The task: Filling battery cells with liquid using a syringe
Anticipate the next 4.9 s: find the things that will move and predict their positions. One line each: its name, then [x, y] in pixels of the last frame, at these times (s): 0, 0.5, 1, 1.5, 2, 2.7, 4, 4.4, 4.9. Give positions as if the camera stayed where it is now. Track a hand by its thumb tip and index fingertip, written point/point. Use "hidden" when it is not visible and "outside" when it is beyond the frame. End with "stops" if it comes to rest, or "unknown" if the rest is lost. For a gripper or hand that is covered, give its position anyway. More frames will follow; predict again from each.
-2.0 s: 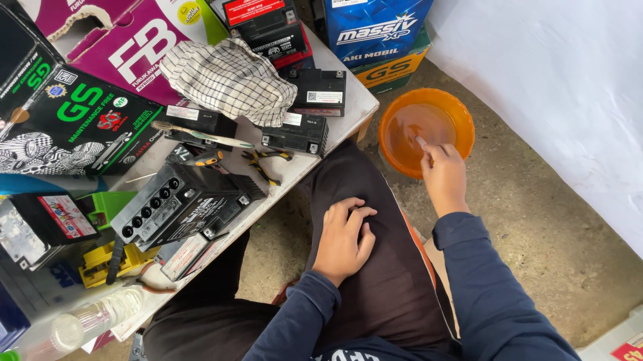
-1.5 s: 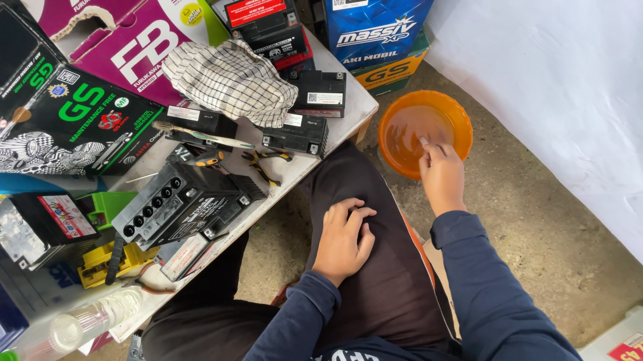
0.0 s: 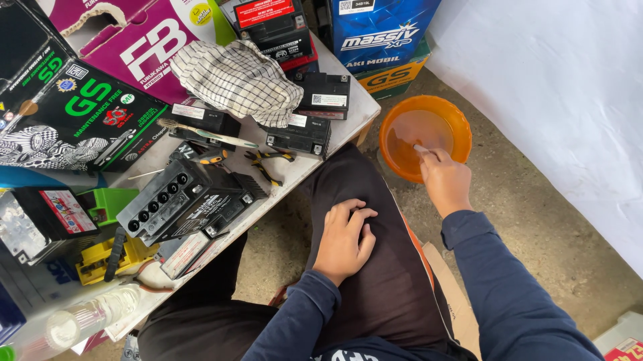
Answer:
right hand: [427, 159]/[424, 155] [426, 165]/[423, 159] [427, 167]/[424, 159] [423, 168]/[418, 161] [423, 167]/[419, 160] [427, 162]/[431, 164] [429, 175]/[421, 156] [424, 178]/[421, 158] [428, 158]/[428, 149]

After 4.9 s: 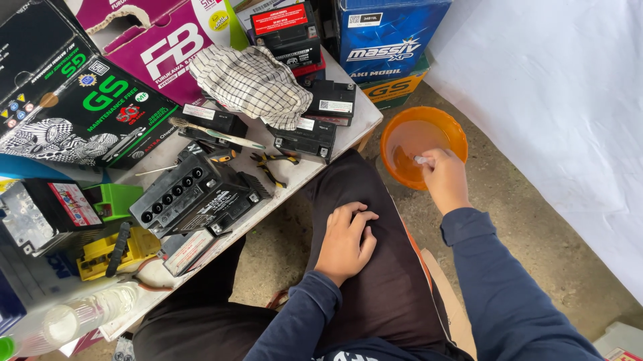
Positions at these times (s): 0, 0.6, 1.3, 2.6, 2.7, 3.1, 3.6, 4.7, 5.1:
clear plastic syringe: [422, 160] [421, 164] [419, 167] [414, 165] [413, 165] [414, 167] [416, 158] [392, 139] [283, 197]
left hand: [366, 229]/[374, 218] [366, 229]/[373, 218] [366, 229]/[373, 219] [365, 229]/[373, 219] [366, 229]/[373, 219] [365, 228]/[372, 217] [364, 229]/[371, 218] [342, 235]/[347, 222] [217, 252]/[207, 247]
right hand: [426, 166]/[426, 157] [425, 175]/[421, 167] [426, 183]/[416, 169] [424, 191]/[410, 159] [423, 190]/[408, 157] [423, 187]/[418, 168] [421, 161]/[424, 155] [411, 138]/[416, 120] [302, 189]/[300, 160]

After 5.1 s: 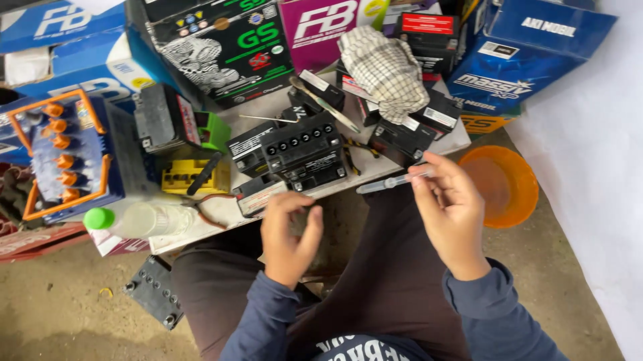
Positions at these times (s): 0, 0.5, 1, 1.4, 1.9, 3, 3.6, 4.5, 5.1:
clear plastic syringe: [394, 182] [354, 174] [341, 126] [308, 99] [293, 103] [290, 111] stops
left hand: [317, 209]/[311, 201] [297, 169]/[261, 124] [296, 170]/[268, 134] stops
right hand: [415, 179]/[425, 154] [383, 166]/[375, 148] [375, 108]/[370, 91] [333, 78]/[326, 61] [303, 85]/[296, 66] [295, 106]/[288, 78] [296, 109]/[285, 78] stops

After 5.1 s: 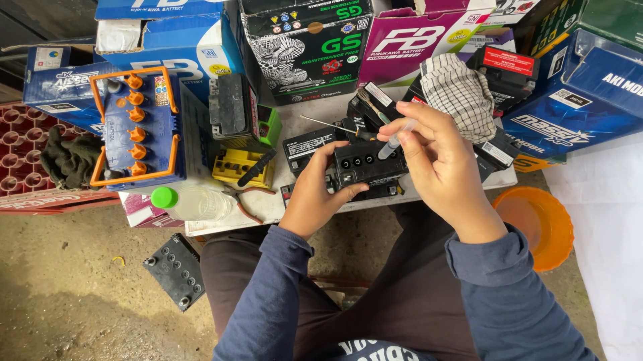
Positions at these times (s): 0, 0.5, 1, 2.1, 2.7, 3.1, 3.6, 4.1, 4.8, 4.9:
right hand: [404, 137]/[400, 108] [403, 137]/[397, 111] [403, 137]/[397, 111] [404, 135]/[394, 111] [405, 133]/[394, 114] [404, 132]/[390, 116] stops

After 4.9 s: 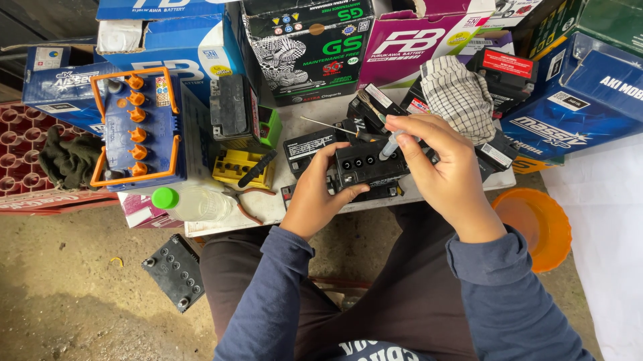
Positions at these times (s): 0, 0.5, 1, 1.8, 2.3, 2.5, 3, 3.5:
right hand: [402, 136]/[389, 121] [402, 135]/[388, 123] [399, 138]/[394, 119] [396, 137]/[398, 135] [399, 140]/[404, 140] [403, 138]/[408, 138] stops

